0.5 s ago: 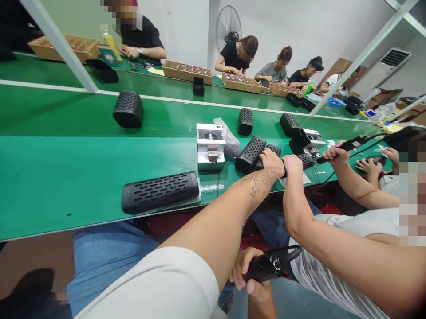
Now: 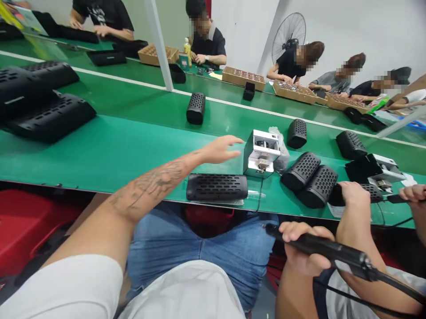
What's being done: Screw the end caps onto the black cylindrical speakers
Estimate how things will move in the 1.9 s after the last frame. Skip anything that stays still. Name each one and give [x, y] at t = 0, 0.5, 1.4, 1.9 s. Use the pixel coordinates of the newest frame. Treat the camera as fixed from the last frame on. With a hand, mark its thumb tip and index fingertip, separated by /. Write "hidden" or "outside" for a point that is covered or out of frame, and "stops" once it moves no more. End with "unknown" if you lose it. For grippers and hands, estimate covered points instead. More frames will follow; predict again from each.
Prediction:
black electric screwdriver: [323, 250] [285, 144] [260, 186] [173, 174]
left hand: [241, 155]/[245, 146] [196, 205]/[196, 168] [198, 204]/[195, 173] [200, 205]/[194, 172]
right hand: [322, 255]/[306, 231] [282, 134]/[282, 139] [274, 191]/[264, 171] [160, 192]/[170, 176]

